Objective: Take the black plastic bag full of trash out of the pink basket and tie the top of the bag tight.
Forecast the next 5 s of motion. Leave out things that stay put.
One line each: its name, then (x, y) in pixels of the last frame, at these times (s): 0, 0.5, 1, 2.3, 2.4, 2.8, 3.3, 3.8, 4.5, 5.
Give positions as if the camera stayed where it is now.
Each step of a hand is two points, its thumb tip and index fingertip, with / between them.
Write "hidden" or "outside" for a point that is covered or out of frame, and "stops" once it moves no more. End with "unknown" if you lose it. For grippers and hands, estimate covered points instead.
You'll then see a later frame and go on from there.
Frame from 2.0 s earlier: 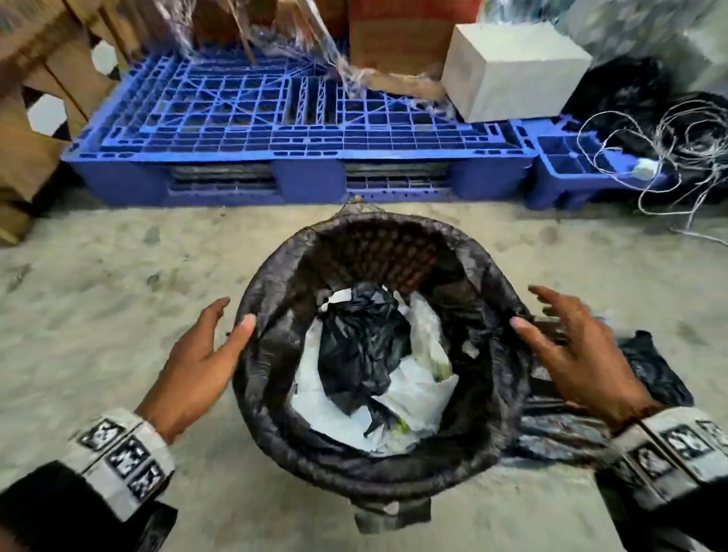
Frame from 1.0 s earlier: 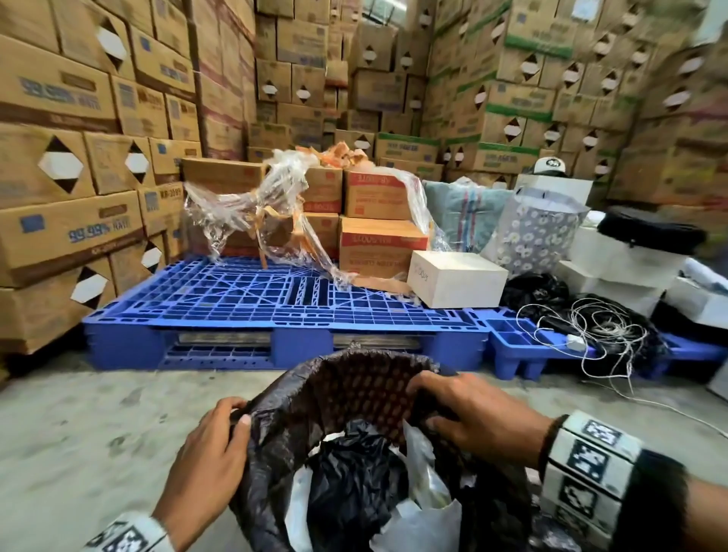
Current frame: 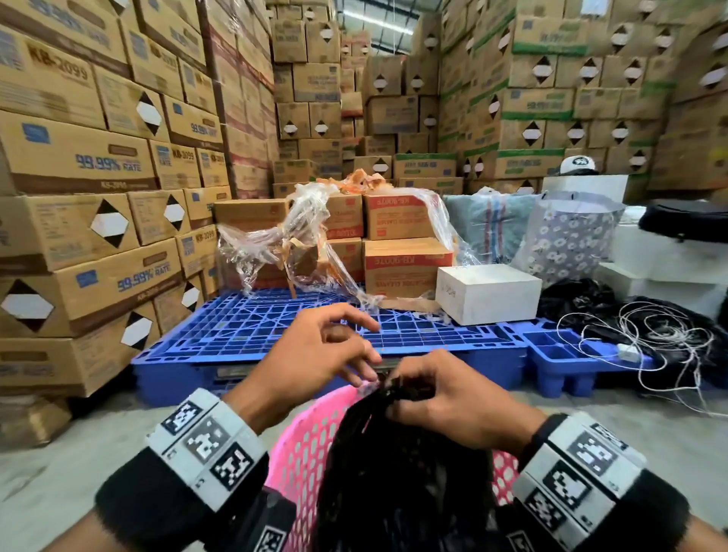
filled black trash bag: (404, 478) (404, 502) (404, 506) (398, 492) (398, 489) (395, 500) (398, 504) (403, 523) outside (408, 539)
left hand: (367, 348)/(380, 335) (402, 406)/(406, 404) (321, 398)/(302, 390) (380, 381)/(375, 408) (377, 382)/(369, 411) (376, 402)/(383, 402) (365, 393)/(368, 410) (337, 422)/(334, 427) (301, 438)/(309, 446) (353, 412)/(346, 442)
right hand: (386, 405)/(391, 408) (392, 434)/(397, 429) (425, 433)/(460, 433) (385, 410)/(366, 372) (380, 417)/(382, 413) (383, 408)/(382, 415) (386, 415)/(400, 396) (434, 449)/(442, 455) (538, 513)/(535, 519) (440, 434)/(441, 439)

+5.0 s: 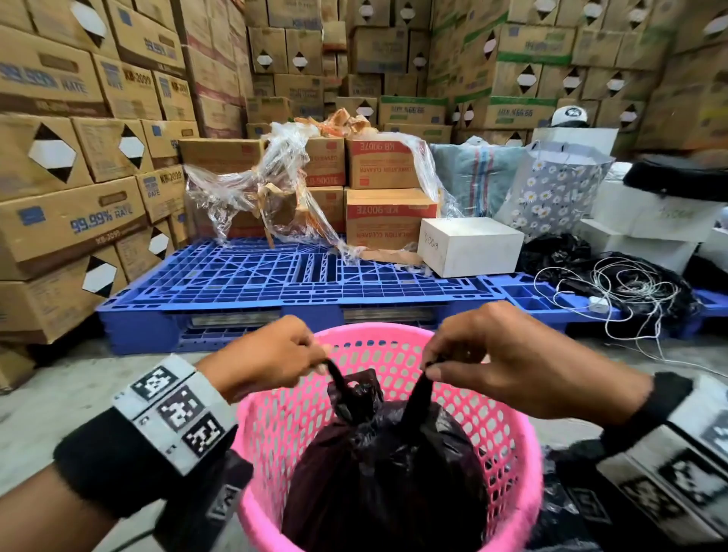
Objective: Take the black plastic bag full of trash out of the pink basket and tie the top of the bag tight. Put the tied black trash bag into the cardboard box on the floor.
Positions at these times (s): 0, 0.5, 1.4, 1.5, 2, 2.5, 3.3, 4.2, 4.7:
filled black trash bag: (384, 472) (385, 472) (372, 485) (374, 484) (375, 485) (380, 486) (385, 469) outside hidden
left hand: (331, 354)/(323, 382) (390, 380)/(372, 408) (370, 407)/(354, 399) (371, 401)/(363, 385) (356, 380)/(357, 399) (306, 406)/(302, 418) (378, 394)/(378, 401) outside unknown
right hand: (423, 371)/(423, 377) (382, 337)/(369, 336) (373, 402)/(372, 406) (373, 398)/(376, 401) (355, 402)/(367, 382) (454, 419)/(443, 441) (401, 372)/(395, 372) (566, 113)/(525, 209) unknown

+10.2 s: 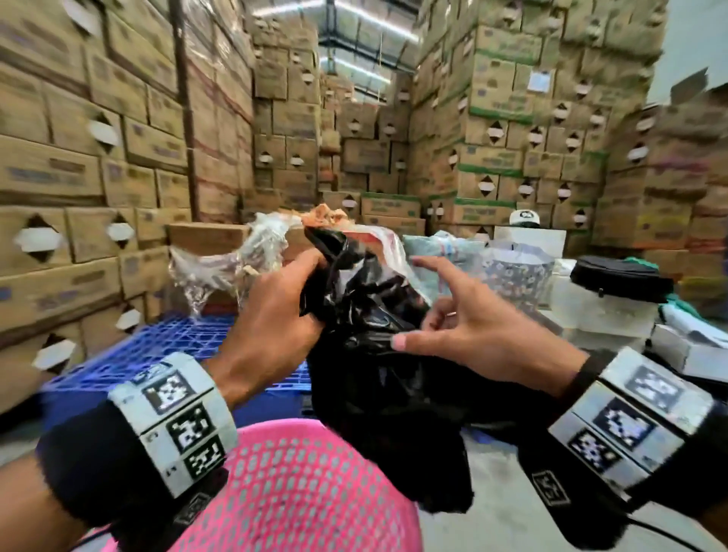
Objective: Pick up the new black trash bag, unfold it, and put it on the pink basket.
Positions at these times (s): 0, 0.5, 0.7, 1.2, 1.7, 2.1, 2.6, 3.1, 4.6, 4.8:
empty black trash bag: (381, 364) (277, 364) (264, 400) (265, 399) (252, 539) outside outside outside outside outside
left hand: (344, 300)/(345, 283) (134, 314)/(158, 334) (240, 396)/(239, 376) (234, 455)/(230, 422) (184, 485)/(222, 465) (223, 483)/(253, 442) (235, 504)/(226, 503) (210, 507)/(218, 512) outside outside
right hand: (391, 341)/(393, 266) (245, 405)/(219, 387) (244, 496)/(208, 485) (303, 390)/(293, 378) (272, 479)/(262, 467) (297, 491)/(298, 470) (297, 512)/(329, 526) (311, 479)/(309, 497) outside outside

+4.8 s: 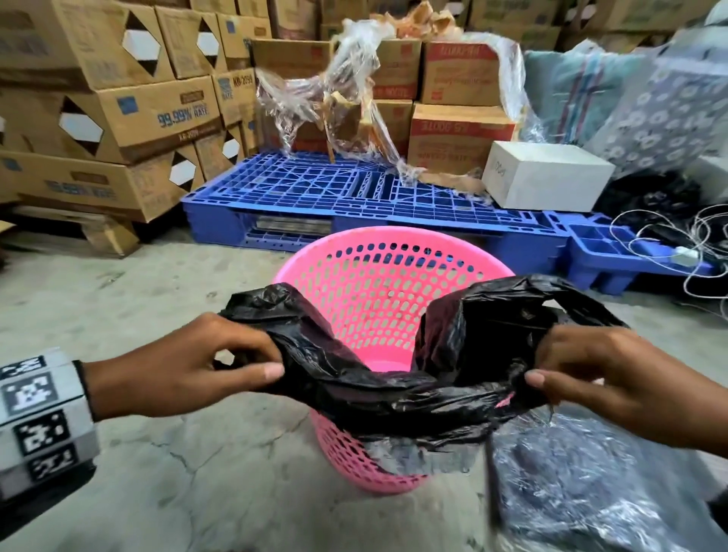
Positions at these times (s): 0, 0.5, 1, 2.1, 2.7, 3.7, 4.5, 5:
empty black trash bag: (415, 381) (395, 353) (402, 351) (398, 319) (388, 334) (364, 300) (425, 279) (437, 285)
pink plastic basket: (392, 353) (392, 353) (392, 353) (392, 353) (389, 326) (395, 330) (423, 334) (432, 335)
left hand: (285, 373)/(288, 375) (272, 315)/(284, 277) (277, 289)/(281, 275) (295, 254)/(295, 259) (306, 256)/(311, 220) (333, 330)/(364, 302) (317, 296)/(346, 275) (369, 342)/(356, 321)
right hand: (533, 382)/(546, 397) (550, 345)/(524, 299) (535, 305)/(530, 300) (490, 289)/(489, 288) (501, 332)/(514, 309) (412, 390)/(437, 380) (428, 333)/(438, 336) (498, 369)/(508, 354)

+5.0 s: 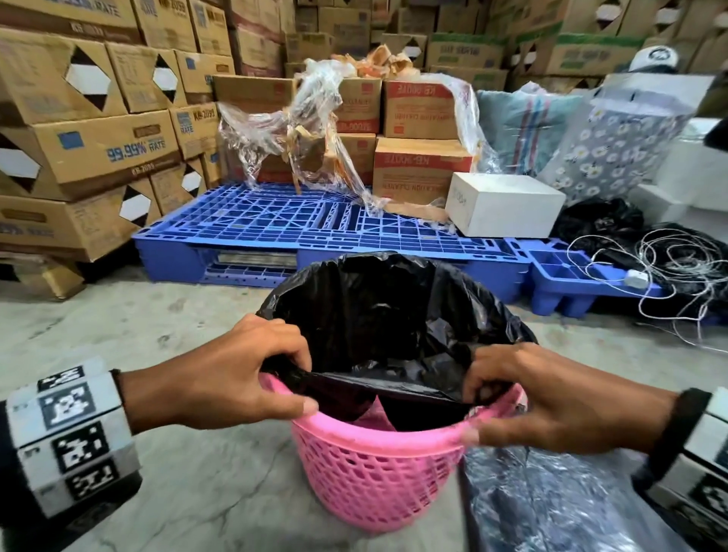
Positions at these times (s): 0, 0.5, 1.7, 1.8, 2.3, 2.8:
empty black trash bag: (392, 336) (381, 349) (389, 404) (391, 420) (401, 409) (434, 413)
pink plastic basket: (389, 393) (380, 395) (384, 415) (391, 425) (409, 411) (409, 411)
left hand: (317, 407)/(305, 380) (305, 433)/(284, 433) (305, 492)/(292, 467) (308, 517)/(314, 471) (304, 358)/(317, 307) (299, 350)/(324, 311)
right hand: (461, 431)/(472, 409) (467, 451)/(491, 449) (472, 510)/(509, 485) (485, 539)/(501, 499) (389, 447)/(320, 381) (380, 486)/(333, 438)

